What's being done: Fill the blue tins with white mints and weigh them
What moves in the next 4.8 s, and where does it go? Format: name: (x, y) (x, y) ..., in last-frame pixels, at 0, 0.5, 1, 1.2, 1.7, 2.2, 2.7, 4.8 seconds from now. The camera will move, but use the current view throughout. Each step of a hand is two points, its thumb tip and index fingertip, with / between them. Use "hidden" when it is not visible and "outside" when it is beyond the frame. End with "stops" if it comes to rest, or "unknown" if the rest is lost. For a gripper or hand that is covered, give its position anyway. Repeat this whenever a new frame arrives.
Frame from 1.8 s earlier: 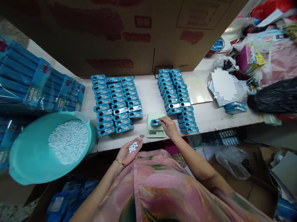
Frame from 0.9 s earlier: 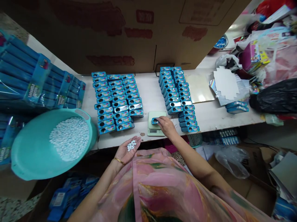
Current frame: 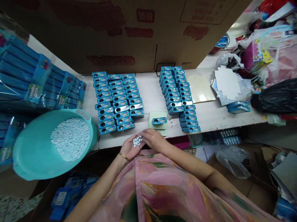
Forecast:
handful of white mints: (137, 141) (136, 147) (138, 141) (137, 142) (134, 150) (136, 148) (139, 145) hidden
left hand: (136, 135)/(141, 132) (138, 140)/(141, 138) (140, 134)/(145, 131) (138, 136)/(144, 133) (136, 141)/(142, 140) (138, 141)/(142, 141) (140, 139)/(146, 137) (120, 137)/(128, 133)
right hand: (144, 137)/(140, 133) (138, 148)/(137, 145) (158, 123)/(155, 121) (158, 123)/(155, 121) (136, 149)/(136, 149) (139, 149)/(137, 147) (157, 124)/(157, 124) (163, 123)/(161, 118)

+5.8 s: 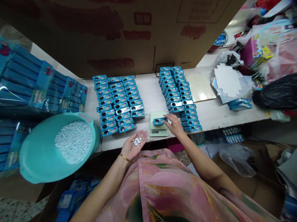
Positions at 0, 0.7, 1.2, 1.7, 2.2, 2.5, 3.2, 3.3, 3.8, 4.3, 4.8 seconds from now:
blue mint tin: (160, 121) (150, 122) (139, 119) stops
blue mint tin: (177, 110) (177, 110) (175, 110) (159, 122) (159, 122) (159, 122) (159, 122) (159, 122) (159, 122) (159, 122) (152, 123)
handful of white mints: (137, 141) (123, 150) (124, 150) (133, 145) (133, 146) (130, 147) (139, 145) (141, 145) (141, 140) (139, 142) (138, 137)
left hand: (137, 135)/(142, 130) (122, 145)/(126, 138) (124, 144)/(127, 138) (134, 140)/(136, 135) (133, 140)/(137, 136) (131, 141)/(135, 137) (141, 136)/(148, 134) (142, 138)/(147, 136) (143, 134)/(148, 132) (141, 135)/(145, 134) (137, 130)/(140, 130)
right hand: (164, 122)/(162, 116) (151, 125)/(149, 119) (174, 112)/(173, 110) (162, 124)/(160, 124) (140, 151)/(137, 148) (165, 133)/(164, 132) (143, 145)/(140, 143) (144, 146)/(141, 144) (157, 123)/(153, 122) (156, 129)/(153, 127) (158, 126)/(155, 120)

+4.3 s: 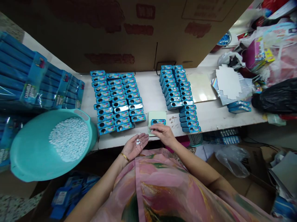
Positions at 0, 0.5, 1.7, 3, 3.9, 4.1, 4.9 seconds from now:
blue mint tin: (158, 122) (151, 123) (156, 122) (159, 120) stops
handful of white mints: (138, 142) (136, 137) (139, 130) (137, 145) (138, 142) (133, 144) (125, 148)
left hand: (139, 135)/(144, 134) (136, 130)/(139, 130) (139, 124)/(141, 123) (138, 140)/(141, 135) (139, 136)/(143, 133) (133, 139)/(137, 135) (125, 144)/(128, 139)
right hand: (155, 130)/(152, 127) (158, 126)/(155, 120) (161, 124)/(161, 119) (144, 146)/(142, 141) (161, 120)/(158, 119) (172, 120)/(169, 119) (161, 123)/(160, 117)

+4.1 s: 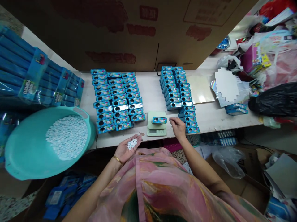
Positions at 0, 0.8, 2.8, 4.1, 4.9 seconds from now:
blue mint tin: (159, 120) (158, 120) (138, 124) stops
handful of white mints: (132, 144) (124, 148) hidden (132, 145) (133, 145)
left hand: (132, 139)/(137, 135) (124, 143)/(127, 138) unknown
right hand: (171, 120)/(169, 119) (160, 124)/(159, 117) (129, 151)/(126, 147) (160, 122)/(156, 121) (148, 139)/(145, 136)

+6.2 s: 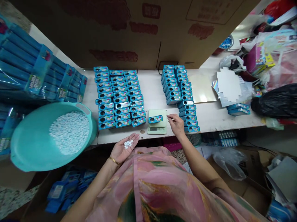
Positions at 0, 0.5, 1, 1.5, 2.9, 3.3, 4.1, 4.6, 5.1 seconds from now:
blue mint tin: (155, 119) (155, 119) (155, 119) (155, 119) (155, 119) (155, 119) (152, 97) (143, 76) (143, 76)
handful of white mints: (128, 144) (130, 143) (133, 140) (138, 140) (133, 136) hidden hidden (112, 151) (126, 141)
left hand: (130, 138)/(135, 132) (131, 137)/(136, 132) (134, 133)/(139, 130) (140, 130)/(145, 130) (135, 129)/(137, 128) (145, 129)/(144, 129) (119, 137)/(118, 135) (115, 142)/(114, 140) (128, 133)/(128, 130)
right hand: (169, 118)/(167, 117) (171, 120)/(169, 119) (153, 128)/(150, 121) (142, 141)/(138, 138) (172, 120)/(170, 118) (168, 119)/(166, 117) (155, 97)/(152, 92) (153, 78)/(150, 71) (174, 102)/(172, 101)

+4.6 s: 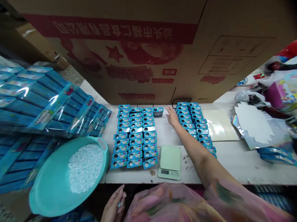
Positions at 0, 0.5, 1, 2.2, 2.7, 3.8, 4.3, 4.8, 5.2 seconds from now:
blue mint tin: (188, 127) (187, 137) (173, 152) (175, 158) (174, 157) (174, 170) (181, 158) (175, 160) (175, 160)
handful of white mints: (120, 204) (136, 191) (142, 196) hidden (155, 178) (164, 166) (161, 168) (145, 183) (149, 181)
left hand: (125, 190)/(124, 185) (140, 181)/(140, 175) (145, 187)/(146, 182) (164, 174)/(164, 173) (154, 169)/(158, 170) (163, 157)/(166, 158) (159, 160)/(162, 160) (144, 176)/(146, 174) (148, 176)/(151, 170)
right hand: (168, 115)/(166, 109) (190, 141)/(188, 140) (175, 161)/(172, 162) (189, 171)/(184, 166) (178, 159)/(174, 150) (181, 169)/(173, 162) (183, 161)/(182, 153) (186, 162)/(187, 150) (195, 156)/(192, 152)

